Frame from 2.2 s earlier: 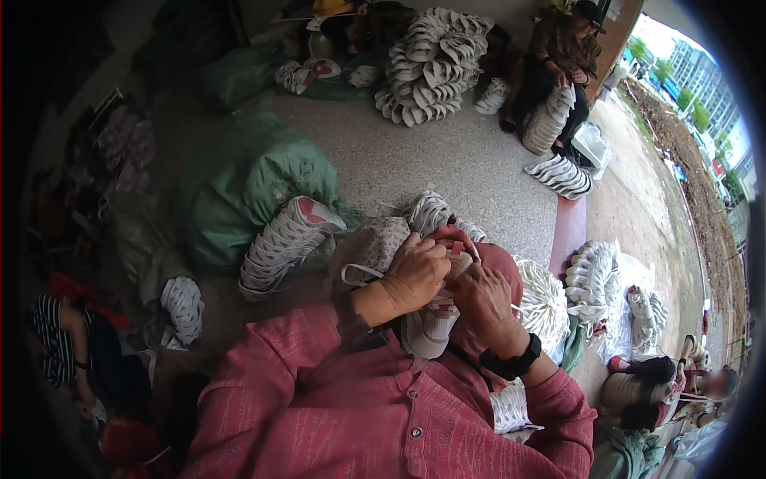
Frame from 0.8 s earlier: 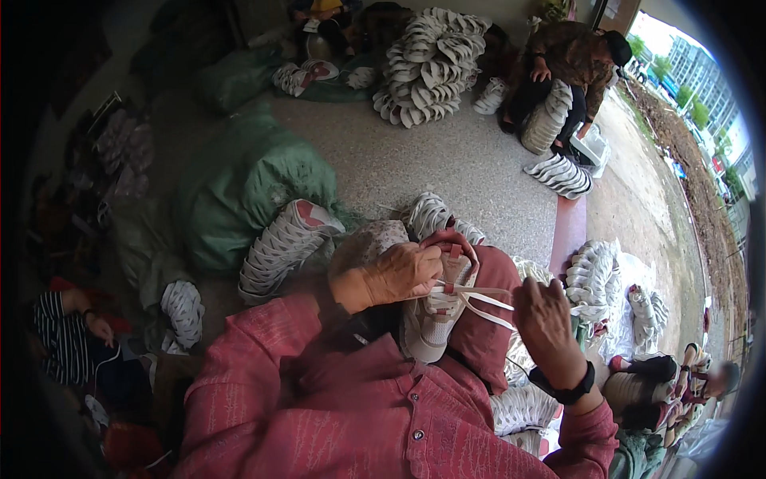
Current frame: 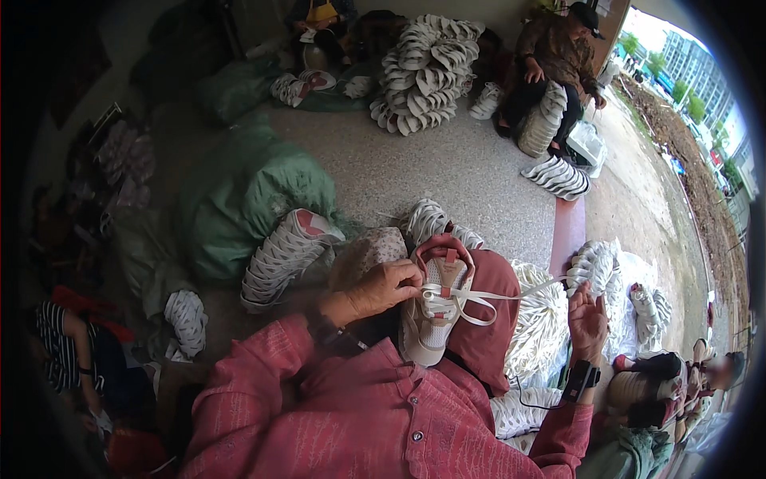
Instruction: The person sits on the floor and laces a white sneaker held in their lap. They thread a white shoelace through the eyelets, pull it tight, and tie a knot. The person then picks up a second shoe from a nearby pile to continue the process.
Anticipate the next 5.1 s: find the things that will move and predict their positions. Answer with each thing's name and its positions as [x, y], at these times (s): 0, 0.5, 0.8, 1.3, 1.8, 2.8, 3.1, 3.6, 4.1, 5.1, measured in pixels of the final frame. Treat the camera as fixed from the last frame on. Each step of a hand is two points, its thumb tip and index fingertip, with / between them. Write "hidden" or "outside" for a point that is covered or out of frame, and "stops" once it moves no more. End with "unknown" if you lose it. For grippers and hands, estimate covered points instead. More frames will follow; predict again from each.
white shoelace: [467, 296] [452, 291] [448, 291] [456, 293] [441, 307] [443, 290] [444, 292] [441, 290] [441, 294] [441, 298]
left hand: [420, 293]/[416, 283] [318, 222]/[311, 220] [282, 234]/[276, 230] [435, 292]/[432, 288] [437, 291]/[436, 287] [349, 253]/[368, 254] [277, 251]/[287, 246] [290, 246]/[304, 245] [414, 296]/[413, 294] [422, 285]/[420, 278]
right hand: [600, 296]/[589, 281] [639, 289]/[641, 278] [620, 291]/[619, 278] [499, 293]/[501, 284] [459, 295]/[467, 293] [548, 280]/[539, 276] [609, 327]/[606, 320] [553, 291]/[544, 292] [475, 299]/[468, 306] [472, 287]/[473, 264]

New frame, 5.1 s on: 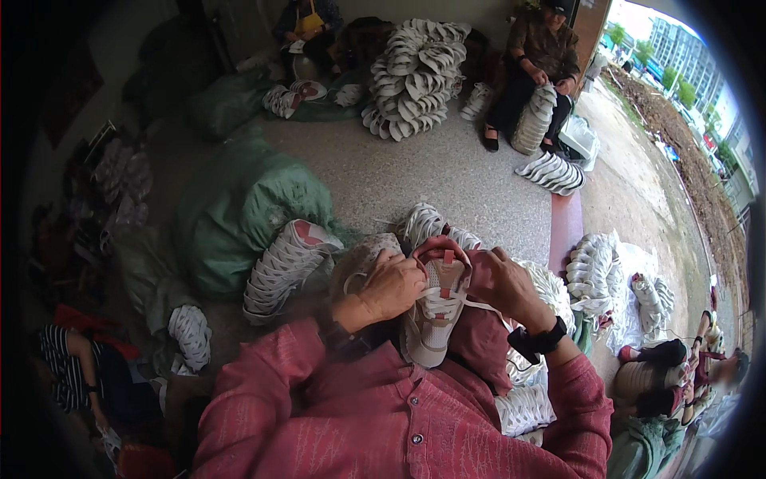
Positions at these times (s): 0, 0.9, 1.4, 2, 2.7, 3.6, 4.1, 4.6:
white and pink sneaker upper: [436, 303] [435, 306] [434, 306] [427, 314] [436, 303] [447, 211] [440, 297] [443, 299]
white shoelace: [440, 299] [441, 302] [436, 300] [428, 297] [446, 270] [439, 278] [436, 282] [438, 273]
left hand: [421, 288]/[418, 282] [426, 285]/[417, 281] [431, 272]/[429, 271] [493, 226]/[485, 227] [434, 254]/[431, 267] [425, 234]/[423, 193] [394, 318]/[407, 301] [428, 264]/[436, 240]
right hand: [470, 288]/[470, 264] [472, 290]/[467, 285] [458, 282]/[459, 279] [461, 267]/[455, 274] [505, 247]/[498, 246] [477, 246]/[478, 227] [486, 258]/[478, 264] [454, 248]/[452, 236]

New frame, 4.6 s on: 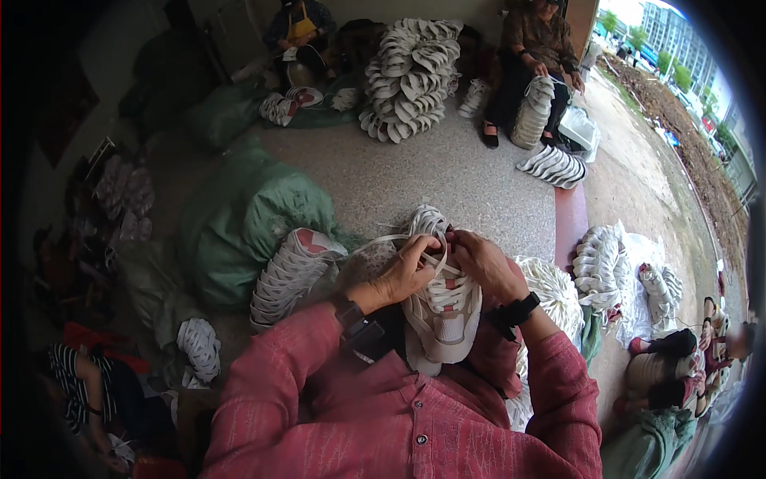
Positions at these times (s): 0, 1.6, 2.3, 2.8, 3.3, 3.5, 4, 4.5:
white shoelace: [440, 278] [440, 286] [442, 294] [446, 293] stops
left hand: [430, 269]/[437, 244] [426, 294]/[427, 289] [411, 288]/[428, 268] [437, 286]/[449, 274] [442, 287]/[453, 279] [444, 284]/[456, 275] [449, 288]/[457, 281] [454, 293]/[455, 283]
right hand: [456, 252]/[454, 240] [455, 289]/[454, 279] [447, 276]/[445, 267] [467, 298]/[466, 291] [478, 286]/[476, 291] [464, 291]/[468, 297] [466, 301]/[469, 297] [478, 302]/[477, 307]

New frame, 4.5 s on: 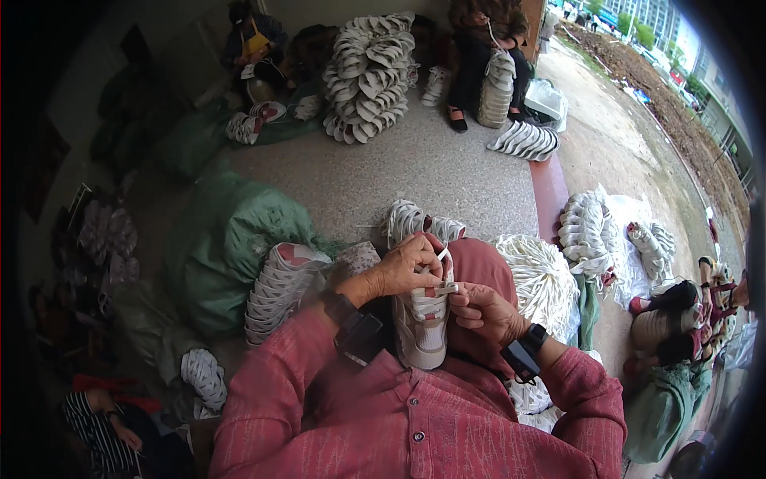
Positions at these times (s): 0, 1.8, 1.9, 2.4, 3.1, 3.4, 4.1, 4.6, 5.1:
white shoelace: [431, 291] [431, 283] [430, 282] [427, 269] [422, 306] [432, 270] [425, 279] [425, 278] [442, 274]
left hand: [436, 285]/[436, 275] [435, 265]/[432, 259] [430, 249]/[424, 244] [425, 285]/[410, 278] [476, 250]/[466, 253] [414, 324]/[407, 316] [311, 251]/[324, 256] [282, 268]/[296, 267] [435, 283]/[434, 272]
right hand: [461, 291]/[461, 296] [453, 257]/[445, 262] [452, 261]/[446, 266] [440, 278]/[434, 271] [422, 280]/[417, 271] [445, 230]/[430, 240] [526, 217]/[516, 228] [547, 219]/[538, 218] [584, 206]/[571, 200]

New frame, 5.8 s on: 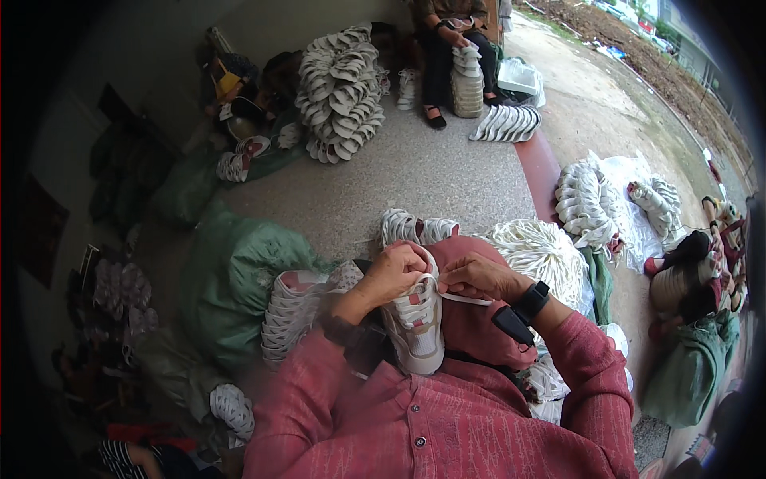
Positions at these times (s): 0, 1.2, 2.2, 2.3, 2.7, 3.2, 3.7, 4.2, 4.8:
white shoelace: [427, 287] [421, 301] [407, 298] [407, 297] [408, 287] [409, 287] [415, 288] [391, 294] [408, 301]
left hand: [421, 272]/[423, 270] [424, 281]/[426, 273] [364, 299]/[381, 305] [358, 285]/[375, 286] [371, 289]/[377, 291] [361, 290]/[372, 288] [338, 281]/[349, 281] [251, 305]/[255, 303] [380, 294]/[387, 297]
right hand: [446, 284]/[445, 292] [436, 277]/[436, 284] [455, 287]/[437, 280] [450, 286]/[435, 279] [458, 263]/[457, 252] [450, 279]/[439, 263] [456, 277]/[464, 272] [427, 287]/[416, 275] [403, 285]/[396, 282]

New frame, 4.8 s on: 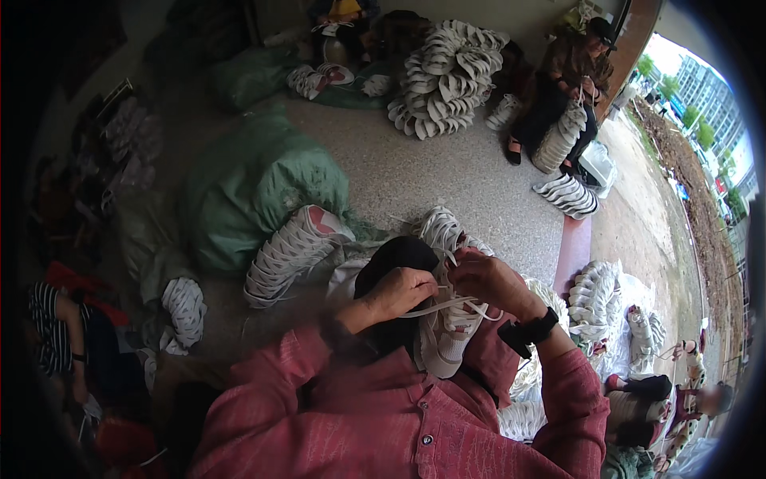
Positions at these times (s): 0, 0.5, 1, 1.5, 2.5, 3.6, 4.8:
white and pink sneaker upper: [452, 319] [450, 322] [450, 324] [452, 322] [458, 314] [458, 318] [468, 294]
white shoelace: [457, 304] [459, 306] [463, 308] [460, 308] [464, 288] [465, 296] [476, 289]
left hand: [437, 284]/[436, 289] [447, 285]/[439, 288] [449, 295]/[443, 301] [451, 295]/[457, 281] [453, 293]/[440, 300] [466, 311]/[464, 284] [336, 297]/[327, 298]
right hand: [461, 287]/[457, 281] [459, 289]/[453, 281] [467, 291]/[462, 282] [464, 294]/[463, 287] [544, 252]/[545, 254] [481, 302]/[478, 290] [484, 317]/[494, 302]

